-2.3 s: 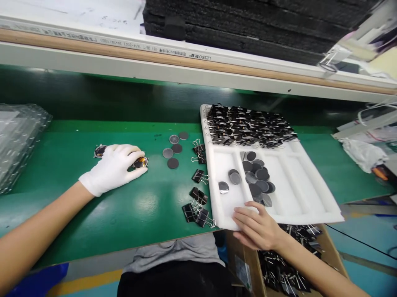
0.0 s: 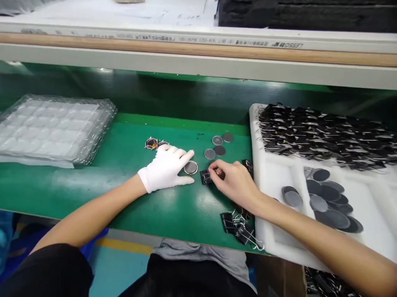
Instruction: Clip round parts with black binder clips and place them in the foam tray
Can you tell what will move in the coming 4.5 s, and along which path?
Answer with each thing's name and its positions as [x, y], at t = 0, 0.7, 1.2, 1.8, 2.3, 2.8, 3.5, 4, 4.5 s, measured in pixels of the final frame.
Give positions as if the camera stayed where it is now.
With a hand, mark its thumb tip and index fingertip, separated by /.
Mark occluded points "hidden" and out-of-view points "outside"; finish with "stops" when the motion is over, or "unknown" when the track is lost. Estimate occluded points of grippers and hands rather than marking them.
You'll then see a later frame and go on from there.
round metal watch case: [190, 167] [192, 179] [197, 181] [197, 180] [203, 184] [194, 179] [198, 180] [202, 179] [199, 174]
dark round disc: [190, 167] [194, 179] [200, 182] [198, 180] [204, 183] [195, 178] [200, 182] [203, 179] [201, 171]
black binder clip: [207, 177] [205, 178] [209, 178] [204, 176] [197, 179] [187, 177] [193, 184] [196, 182] [194, 174]
black binder clip: hidden hidden hidden hidden [242, 187] [207, 182] [209, 180] [211, 180] [210, 171]
left hand: [193, 178]/[193, 157] [196, 184]/[187, 174] [202, 186]/[191, 175] [203, 186]/[190, 174] [193, 185]/[188, 173] [189, 182]/[180, 173] [193, 186]/[184, 178] [197, 187]/[186, 177] [194, 178]/[190, 175]
right hand: [212, 170]/[209, 172] [197, 152]/[195, 140] [204, 149]/[200, 139] [210, 142]/[205, 138] [249, 187]/[249, 191] [208, 173]/[206, 170] [207, 149]/[206, 139] [207, 149]/[206, 141] [209, 178]/[205, 163]

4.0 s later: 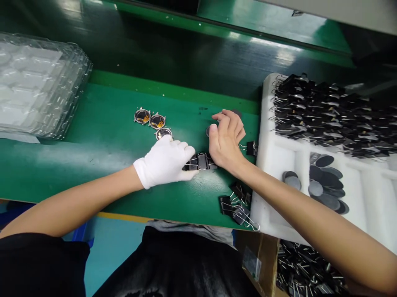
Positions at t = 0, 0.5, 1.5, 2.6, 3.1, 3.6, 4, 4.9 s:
round metal watch case: [202, 162] [203, 157] [333, 164] outside outside hidden hidden hidden
round metal watch case: [164, 134] [164, 134] [164, 134] [164, 134] [163, 135] [163, 136] [203, 145] [204, 146]
dark round disc: [202, 161] [203, 153] [305, 157] hidden hidden hidden hidden hidden
dark round disc: hidden hidden hidden hidden hidden [331, 172] [207, 144] [204, 145]
black binder clip: [193, 163] [193, 156] [289, 159] [382, 151] hidden hidden hidden hidden
black binder clip: [211, 162] [214, 154] [322, 159] outside hidden hidden hidden hidden
left hand: [195, 169]/[183, 157] [194, 161]/[188, 157] [189, 159]/[196, 157] [195, 151]/[197, 145] [177, 145]/[186, 135] [167, 147]/[165, 129] [211, 158]/[195, 140] [206, 152]/[203, 147]
right hand: [211, 126]/[209, 116] [215, 163]/[210, 143] [326, 166]/[313, 153] outside [333, 180]/[326, 168] [318, 182]/[313, 167] [223, 153]/[210, 155] [251, 144]/[243, 148]

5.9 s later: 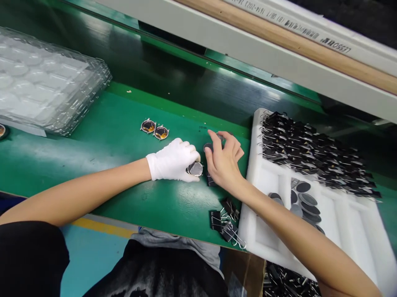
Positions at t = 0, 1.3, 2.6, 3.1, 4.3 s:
round metal watch case: [195, 169] [197, 164] [184, 171] [203, 152] [209, 172]
dark round disc: [195, 169] [198, 164] [188, 172] [204, 152] [210, 171]
black binder clip: [212, 179] [204, 162] [184, 161] [191, 148] [201, 168]
black binder clip: [231, 209] [231, 209] [211, 176] [214, 177] [218, 176]
left hand: [197, 176]/[192, 161] [198, 175]/[202, 152] [189, 155]/[191, 155] [191, 159]/[190, 138] [202, 176]/[201, 162]
right hand: [210, 148]/[210, 133] [236, 199]/[223, 182] [220, 163]/[219, 163] [215, 143]/[212, 128] [232, 143]/[226, 134]

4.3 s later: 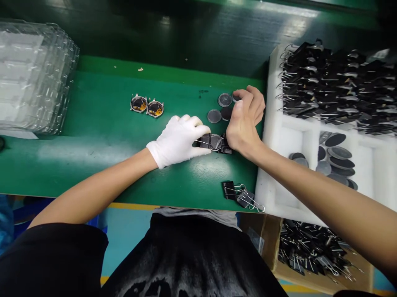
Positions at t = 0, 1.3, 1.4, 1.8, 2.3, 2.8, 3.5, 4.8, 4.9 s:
round metal watch case: [215, 143] [210, 141] [220, 141] outside outside outside stops
round metal watch case: [155, 108] [155, 108] [155, 108] [155, 108] [155, 108] [155, 108] [151, 109] [202, 135] [200, 135]
dark round disc: [215, 142] [226, 147] [246, 146] outside outside outside hidden hidden hidden
dark round disc: [233, 127] [233, 127] [233, 127] [233, 127] [233, 127] [233, 127] [233, 127] [203, 136] [202, 135]
black binder clip: [205, 141] [197, 138] [204, 138] outside outside outside stops
black binder clip: [226, 145] [225, 144] [239, 141] outside outside outside stops
black binder clip: [244, 198] [244, 198] [244, 198] [244, 198] [244, 198] [244, 198] [219, 156] [221, 162] [221, 162]
black binder clip: [229, 190] [229, 190] [229, 190] [229, 190] [229, 190] [229, 190] [207, 154] [205, 160] [205, 160]
left hand: [208, 149]/[205, 134] [203, 119]/[197, 141] [199, 124]/[204, 132] [196, 126]/[207, 126] [201, 125]/[208, 125] [204, 133]/[208, 127] [158, 121]/[147, 97] [204, 141]/[198, 129] [204, 142]/[199, 126]
right hand: [239, 101]/[230, 93] [220, 145]/[216, 138] [242, 145]/[235, 136] outside outside [314, 190]/[305, 172] [212, 156]/[204, 150] [206, 133]/[207, 127] [206, 131]/[209, 125]

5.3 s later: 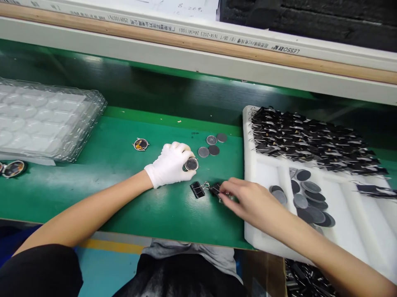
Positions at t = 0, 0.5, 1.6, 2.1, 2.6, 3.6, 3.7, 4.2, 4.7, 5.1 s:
round metal watch case: [192, 164] [186, 160] [184, 162] [193, 161] [194, 160] [183, 161] [182, 160] [182, 164] [185, 162] [186, 163]
dark round disc: [192, 163] [186, 159] [185, 161] [195, 160] [196, 160] [185, 160] [183, 160] [182, 164] [185, 162] [186, 163]
black binder clip: [216, 190] [199, 167] [194, 163] [200, 164] [201, 165] [191, 157] [190, 156] [183, 155] [178, 160] [178, 161]
black binder clip: [197, 190] [197, 190] [197, 190] [197, 190] [197, 190] [197, 190] [198, 189] [206, 173] [206, 169] [202, 170]
left hand: [192, 170]/[191, 160] [185, 166]/[182, 154] [183, 168]/[182, 156] [189, 166]/[190, 157] [193, 169]/[196, 153] [187, 171]/[183, 146] [184, 173]/[189, 146] [179, 176]/[189, 152] [181, 168]/[182, 154] [182, 170]/[181, 157]
right hand: [225, 193]/[225, 196] [206, 164]/[205, 168] [193, 136]/[195, 133] [207, 138]/[205, 127] [209, 139]/[206, 127] [204, 157]/[200, 148] [201, 187]/[194, 177] [208, 177]/[201, 171] [205, 171]/[200, 162] [197, 139]/[200, 131]

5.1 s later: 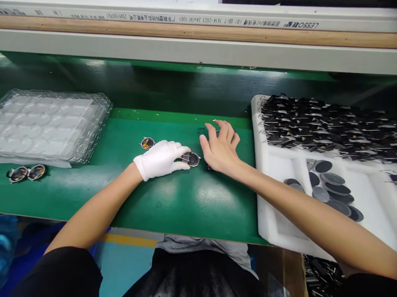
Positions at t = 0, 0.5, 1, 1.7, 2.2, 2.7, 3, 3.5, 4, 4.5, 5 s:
round metal watch case: [193, 159] [204, 162] [205, 163] [206, 164] outside outside outside stops
dark round disc: [193, 159] [204, 162] [205, 162] [205, 164] outside outside outside outside hidden hidden hidden
black binder clip: [185, 158] [196, 162] [197, 161] [196, 163] outside [396, 183] outside stops
black binder clip: [210, 166] [214, 165] [213, 164] [216, 165] outside outside outside stops
bunch of dark round discs: [333, 190] [333, 190] [333, 190] [333, 190] [333, 190] [333, 190] [333, 190] [325, 204] [337, 213] [347, 194] [325, 146]
left hand: [189, 167]/[188, 153] [199, 171]/[195, 158] [201, 171]/[197, 156] [199, 158]/[187, 169] [194, 155]/[197, 157] [196, 151]/[195, 151] [200, 154]/[198, 155] [204, 158]/[203, 158] [212, 164]/[214, 140] [238, 155]/[238, 139] [241, 143]/[240, 123]
right hand: [203, 134]/[205, 126] [217, 136]/[213, 125] [219, 130]/[211, 129] [209, 170]/[207, 163] outside outside outside [313, 212]/[312, 197] [322, 208]/[318, 205] [347, 186]/[340, 184] [337, 130]/[322, 134]

